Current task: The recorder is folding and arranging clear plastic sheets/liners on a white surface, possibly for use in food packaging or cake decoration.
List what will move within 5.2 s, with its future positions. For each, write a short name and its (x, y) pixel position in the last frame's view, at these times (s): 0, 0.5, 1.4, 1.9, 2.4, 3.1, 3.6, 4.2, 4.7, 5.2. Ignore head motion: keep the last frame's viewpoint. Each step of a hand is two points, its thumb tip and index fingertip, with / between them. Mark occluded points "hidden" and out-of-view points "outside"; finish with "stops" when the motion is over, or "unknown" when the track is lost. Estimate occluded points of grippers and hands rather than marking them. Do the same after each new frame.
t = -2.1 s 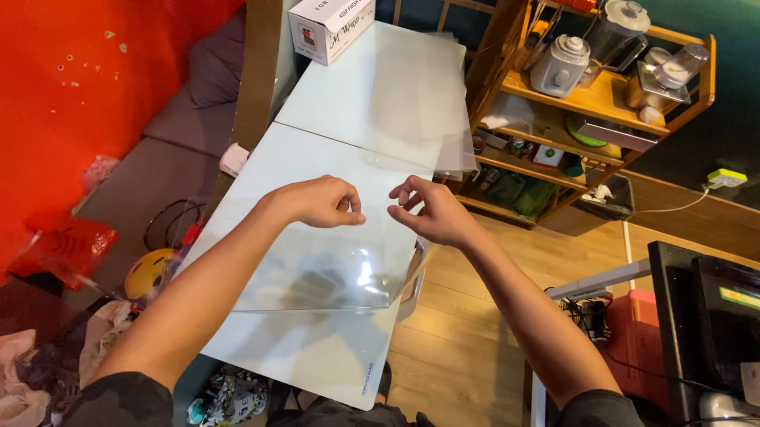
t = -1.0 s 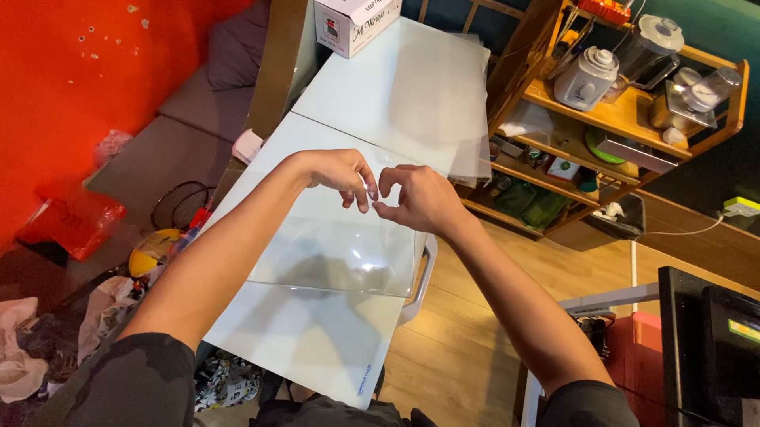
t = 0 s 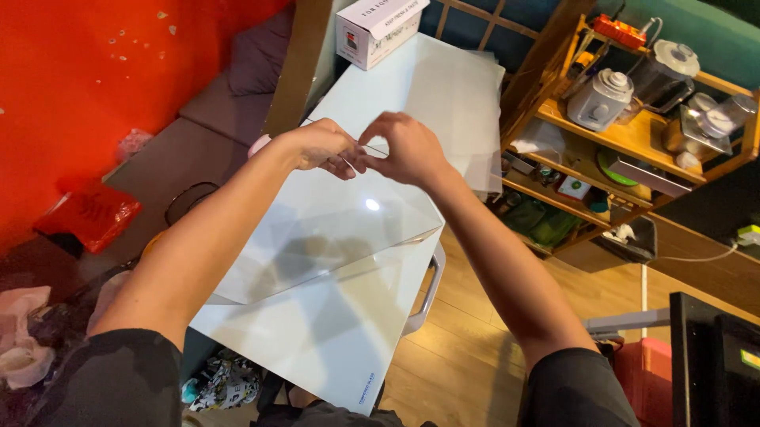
clear plastic folding box sheet: (327, 219) (328, 225) (330, 222) (341, 219) (325, 205) (294, 238) (314, 206) (302, 184) (290, 190) (291, 190)
left hand: (356, 155)/(362, 157) (357, 161)/(359, 168) (361, 160)/(366, 168) (364, 158)/(358, 147) (144, 161)/(163, 183) (265, 202)/(276, 204) (310, 153)/(319, 153) (338, 201)/(329, 190) (342, 203)/(348, 193) (339, 201)/(349, 191)
right hand: (362, 159)/(365, 148) (362, 166)/(368, 162) (374, 171)/(369, 170) (383, 168)/(382, 164) (382, 136)/(376, 131) (293, 133)/(281, 132) (360, 263)/(377, 213) (402, 175)/(408, 161) (338, 197)/(337, 188) (342, 189)/(341, 185)

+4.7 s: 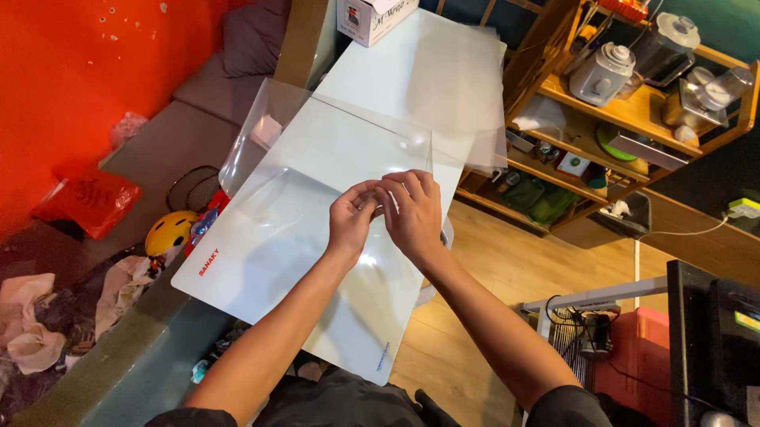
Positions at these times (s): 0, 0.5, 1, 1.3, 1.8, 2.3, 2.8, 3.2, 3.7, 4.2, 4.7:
clear plastic folding box sheet: (327, 184) (329, 185) (330, 180) (333, 182) (335, 184) (329, 186) (327, 189) (326, 193) (327, 193) (324, 194) (335, 204)
left hand: (375, 196)/(381, 186) (375, 194)/(384, 184) (373, 192)/(383, 183) (380, 188)/(389, 177) (379, 194)/(392, 182) (366, 198)/(372, 199) (360, 204)/(373, 210) (363, 208)/(371, 211) (357, 205)/(365, 210) (350, 214)/(363, 220) (396, 220)/(394, 222)
right hand: (380, 191)/(380, 182) (382, 183)/(384, 180) (377, 191)/(379, 185) (388, 179)/(391, 177) (388, 190)/(391, 187) (380, 198)/(366, 182) (369, 212)/(376, 196) (366, 211)/(379, 195) (376, 203)/(377, 192) (363, 224)/(385, 200) (244, 215)/(220, 175)

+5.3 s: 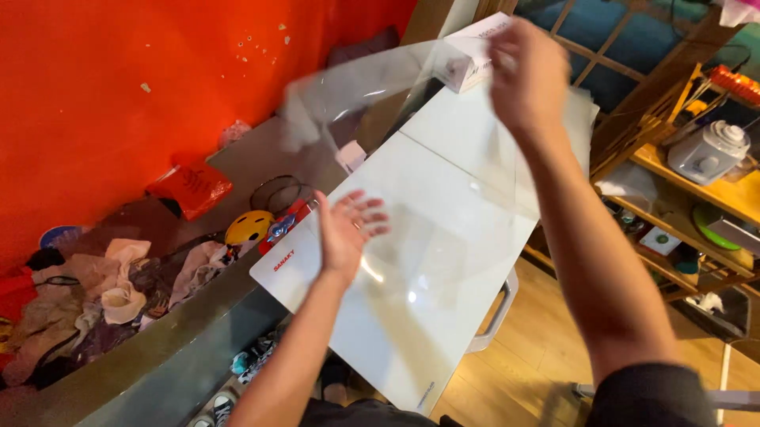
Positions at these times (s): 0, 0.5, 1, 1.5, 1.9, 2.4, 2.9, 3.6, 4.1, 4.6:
clear plastic folding box sheet: (410, 166) (401, 183) (416, 186) (409, 186) (413, 187) (415, 188) (416, 185) (417, 183) (413, 180) (410, 188)
left hand: (315, 194)/(364, 193) (389, 166)/(405, 159) (464, 215)/(469, 198) (437, 207)/(443, 202) (447, 211)/(454, 215) (446, 217)/(456, 219) (447, 219)/(458, 217) (435, 203)/(448, 197) (423, 209)/(426, 216) (417, 212)/(425, 225)
right hand: (497, 48)/(494, 39) (479, 247)/(488, 248) (502, 237)/(513, 225) (499, 230)/(511, 222) (462, 224)/(465, 213) (461, 220)/(464, 216) (460, 223)/(461, 216) (456, 217)/(455, 206) (439, 221)/(438, 202) (429, 228)/(437, 212)

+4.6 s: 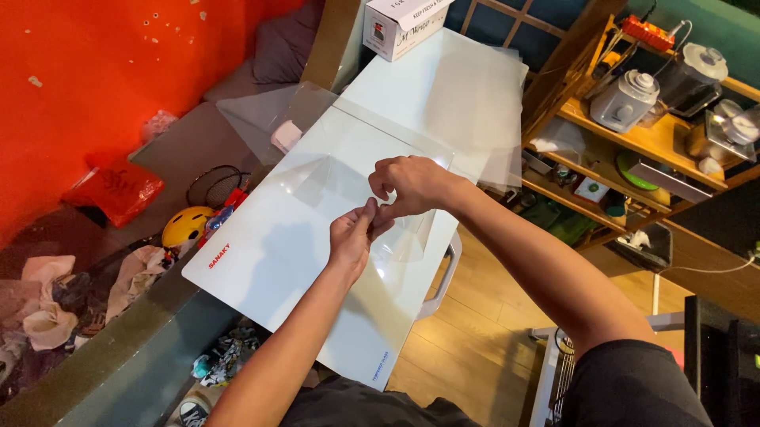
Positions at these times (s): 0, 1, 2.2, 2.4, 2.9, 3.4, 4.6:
clear plastic folding box sheet: (359, 176) (348, 176) (370, 178) (377, 176) (411, 176) (420, 188) (425, 193)
left hand: (369, 200)/(380, 211) (372, 207)/(385, 211) (293, 173)/(313, 181) (245, 140)/(221, 129) (331, 165)/(332, 152) (365, 193)/(371, 174) (381, 200)/(385, 187)
right hand: (381, 214)/(388, 197) (379, 214)/(383, 201) (375, 198)/(355, 204) (343, 171)/(332, 169) (371, 174)/(366, 164) (366, 192)/(371, 177) (375, 193)/(377, 184)

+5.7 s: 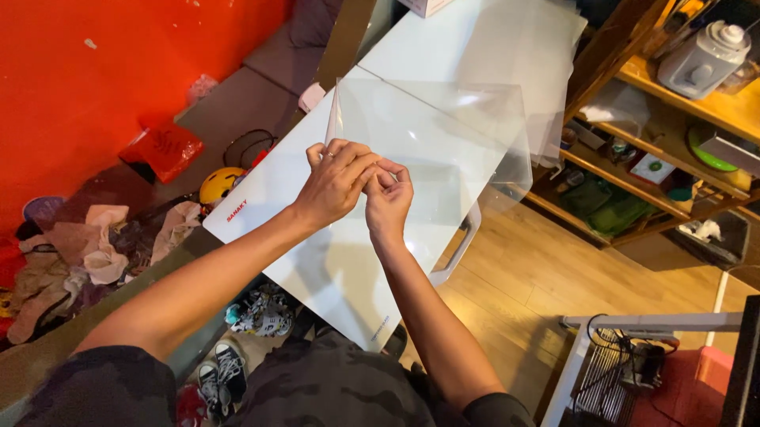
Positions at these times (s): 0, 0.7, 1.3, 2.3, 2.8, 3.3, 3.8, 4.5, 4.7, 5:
clear plastic folding box sheet: (422, 160) (424, 158) (425, 158) (421, 161) (419, 164) (414, 155) (401, 170) (370, 168) (364, 181) (365, 172)
left hand: (371, 171)/(377, 160) (372, 175)/(379, 164) (368, 176)/(378, 155) (374, 175)/(378, 166) (370, 174)/(374, 165) (369, 161)/(352, 99) (336, 155)/(330, 180) (315, 226)/(296, 193) (317, 252)/(283, 209) (321, 242)/(288, 198)
right hand: (371, 169)/(379, 162) (384, 166)/(381, 167) (383, 172)/(381, 156) (389, 177)/(378, 179) (386, 179)/(375, 180) (370, 177)/(372, 169) (485, 141)/(505, 165) (440, 223)/(452, 213) (427, 244)/(452, 213) (417, 237)/(441, 193)

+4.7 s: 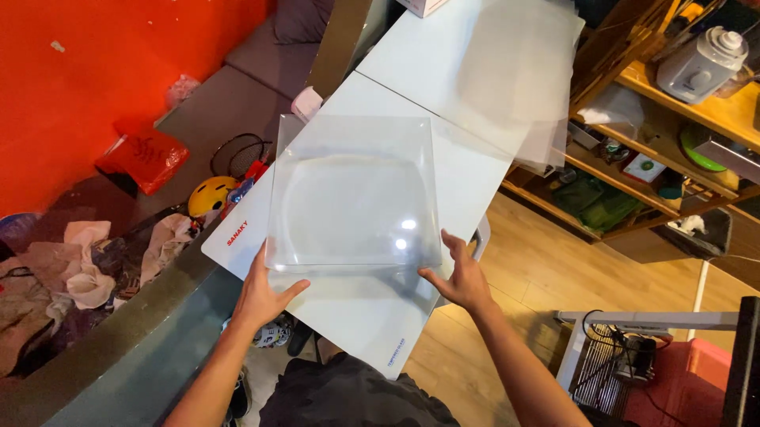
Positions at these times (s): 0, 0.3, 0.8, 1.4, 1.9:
clear plastic folding box sheet: (354, 202) (355, 192) (348, 203) (355, 242) (350, 231)
left hand: (306, 282)/(267, 236) (310, 269)/(272, 222) (224, 232)/(240, 222) (263, 143)/(295, 169) (284, 153)/(264, 163)
right hand: (421, 269)/(447, 235) (411, 261)/(435, 214) (457, 221)/(456, 201) (439, 136)/(423, 158) (424, 139)/(422, 153)

